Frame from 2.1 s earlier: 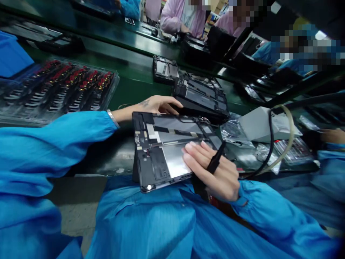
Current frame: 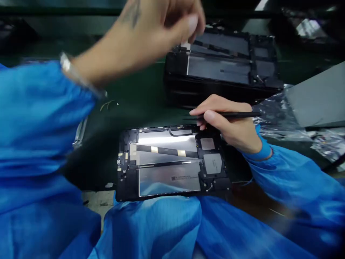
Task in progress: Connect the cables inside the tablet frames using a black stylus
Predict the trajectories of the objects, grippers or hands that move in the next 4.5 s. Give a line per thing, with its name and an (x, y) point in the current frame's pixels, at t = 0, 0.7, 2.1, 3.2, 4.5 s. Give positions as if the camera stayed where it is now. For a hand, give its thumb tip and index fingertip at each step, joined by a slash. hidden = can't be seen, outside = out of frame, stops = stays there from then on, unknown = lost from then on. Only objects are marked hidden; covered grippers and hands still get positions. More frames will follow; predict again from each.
open black tablet frame: (171, 163) (169, 163) (170, 165) (169, 166) (244, 177)
black stylus-like tweezers: (224, 115) (201, 122) (196, 108) (201, 107) hidden
right hand: (203, 111)/(193, 113) (183, 126)/(178, 124) (176, 116)/(174, 117) (184, 112)/(182, 114) unknown

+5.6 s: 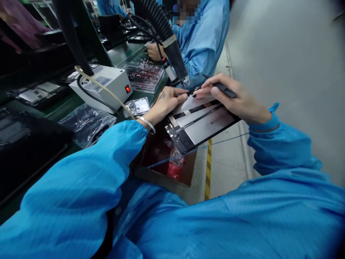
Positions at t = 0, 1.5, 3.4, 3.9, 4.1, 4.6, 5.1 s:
open black tablet frame: (202, 119) hidden outside outside outside outside outside
black stylus-like tweezers: (221, 89) outside hidden outside outside outside outside
left hand: (187, 96)/(190, 94) outside outside outside outside outside outside
right hand: (208, 90)/(201, 88) outside unknown

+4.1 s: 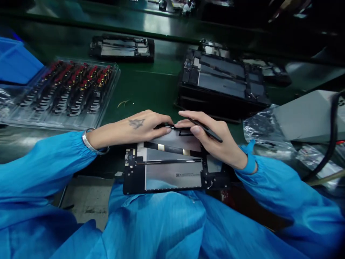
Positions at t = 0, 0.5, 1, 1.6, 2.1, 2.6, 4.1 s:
black stylus-like tweezers: (205, 129) (219, 110) (218, 116) (215, 115) (214, 115) outside outside
left hand: (172, 131)/(173, 131) (171, 131)/(174, 133) (169, 131)/(173, 125) (168, 130)/(171, 127) (168, 131)/(171, 127) (291, 170)/(289, 171) (186, 113)/(170, 141)
right hand: (189, 129)/(177, 113) (209, 104)/(194, 101) (202, 113)/(200, 118) (200, 118)/(198, 116) (203, 116)/(201, 115) outside outside/(311, 150)

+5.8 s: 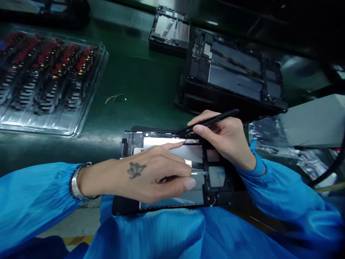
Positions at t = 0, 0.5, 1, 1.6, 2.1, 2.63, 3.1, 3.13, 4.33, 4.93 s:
open black tablet frame: (175, 173) (175, 173) (175, 173) (175, 173) (175, 173) (173, 173) (174, 172) (174, 172) hidden (240, 129)
black stylus-like tweezers: (211, 121) (210, 120) (209, 121) (210, 124) (212, 124) (214, 133) (221, 127) (223, 126) hidden (322, 195)
left hand: (193, 186)/(169, 188) (192, 186)/(168, 187) (192, 185)/(171, 191) (193, 185)/(170, 189) (191, 187)/(171, 192) (169, 131)/(178, 128) (162, 139)/(170, 136) (164, 139)/(170, 136) unknown
right hand: (191, 126)/(188, 128) (191, 126)/(189, 127) (189, 126)/(188, 127) (190, 127)/(188, 129) (192, 127)/(189, 128) (193, 137)/(188, 136) (198, 131)/(193, 131) (201, 128)/(196, 129) unknown

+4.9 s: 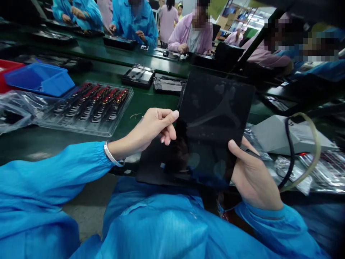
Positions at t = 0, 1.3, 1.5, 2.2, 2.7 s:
open black tablet frame: (213, 129) (179, 163) (184, 164) (165, 138) (202, 75)
black stylus-like tweezers: (251, 153) (204, 171) (194, 172) (211, 184) (188, 149)
left hand: (184, 113)/(173, 130) (169, 131)/(170, 120) (149, 127)/(150, 125) (135, 118)/(126, 94) (198, 54)/(195, 58)
right hand: (230, 138)/(228, 126) (193, 181)/(179, 174) (191, 184)/(178, 175) (186, 185)/(185, 183) (183, 157)/(181, 155)

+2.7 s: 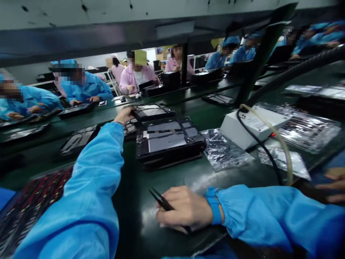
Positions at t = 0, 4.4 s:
black stylus-like tweezers: (166, 206) outside
right hand: (161, 230)/(162, 222) outside/(333, 187)

